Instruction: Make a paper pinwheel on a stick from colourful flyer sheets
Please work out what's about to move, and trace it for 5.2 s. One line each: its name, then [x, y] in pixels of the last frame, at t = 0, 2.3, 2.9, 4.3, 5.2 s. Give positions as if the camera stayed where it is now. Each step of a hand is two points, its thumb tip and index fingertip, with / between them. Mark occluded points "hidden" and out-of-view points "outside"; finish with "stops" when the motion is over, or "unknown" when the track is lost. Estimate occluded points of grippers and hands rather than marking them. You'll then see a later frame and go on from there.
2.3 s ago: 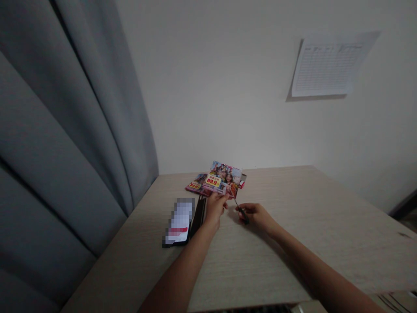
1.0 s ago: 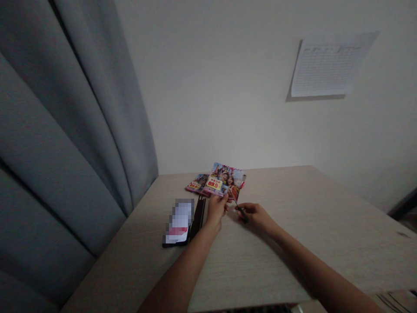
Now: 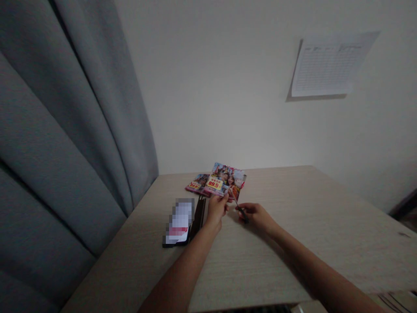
colourful square flyer sheet: [226, 182] hidden [230, 184] [229, 185] [232, 188]
black-handled scissors: [240, 210] [241, 210] [243, 209] [243, 209] [252, 208]
right hand: [238, 214]/[234, 211] [237, 211]/[234, 210] [238, 209]/[237, 212] [239, 210]/[238, 212] [249, 211]/[247, 212]

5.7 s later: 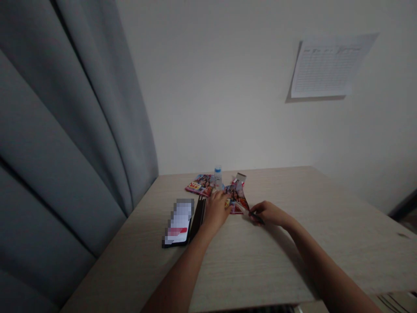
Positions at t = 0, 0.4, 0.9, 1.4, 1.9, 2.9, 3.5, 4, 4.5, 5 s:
colourful square flyer sheet: [233, 198] [233, 202] [233, 204] [236, 208] [238, 207] [239, 208] [237, 210] stops
black-handled scissors: [251, 214] [253, 215] [265, 206] [266, 192] [268, 193] stops
left hand: [231, 206]/[229, 196] [233, 212]/[232, 200] [234, 212]/[233, 201] [234, 215]/[233, 205] [232, 214]/[235, 206] [230, 216]/[235, 205] [232, 212]/[233, 206] [219, 190]/[219, 187] [219, 181]/[212, 175] [223, 184]/[219, 180]
right hand: [257, 219]/[251, 222] [259, 220]/[251, 213] [268, 211]/[263, 207] [269, 195]/[269, 196] [273, 196]/[270, 198] [255, 200]/[250, 193] [246, 211]/[237, 204] [246, 213]/[239, 208] stops

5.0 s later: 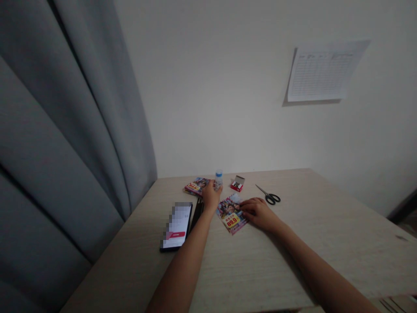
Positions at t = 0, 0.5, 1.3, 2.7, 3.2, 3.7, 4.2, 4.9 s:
clear glue bottle with blue tip: [219, 182] [231, 189] [237, 195] [235, 201] [235, 200] [235, 199] [240, 198] [238, 201]
left hand: [221, 187]/[218, 183] [232, 196]/[229, 191] [236, 200]/[234, 194] [226, 189]/[227, 183] [225, 188]/[222, 183] [224, 187]/[220, 188] [226, 194]/[230, 183] [222, 189]/[220, 192]
right hand: [243, 214]/[238, 211] [244, 207]/[241, 201] [240, 210]/[239, 201] [242, 214]/[238, 206] [241, 212]/[238, 204] [243, 210]/[239, 200] [247, 209]/[246, 197] [247, 211]/[244, 199]

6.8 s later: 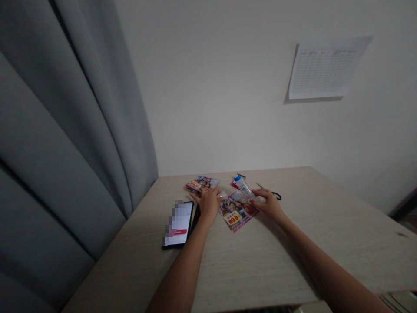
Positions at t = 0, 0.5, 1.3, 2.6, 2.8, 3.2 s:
clear glue bottle with blue tip: [244, 189] [244, 189] [245, 189] [239, 197] [240, 195] [247, 189]
left hand: [220, 196]/[222, 194] [221, 197]/[219, 196] [221, 199]/[220, 195] [233, 194]/[230, 193] [233, 193]/[229, 194] [230, 206]/[229, 198]
right hand: [251, 200]/[250, 192] [251, 200]/[249, 192] [251, 201]/[250, 192] [242, 209]/[243, 197] [244, 205]/[244, 196] [251, 198]/[251, 192]

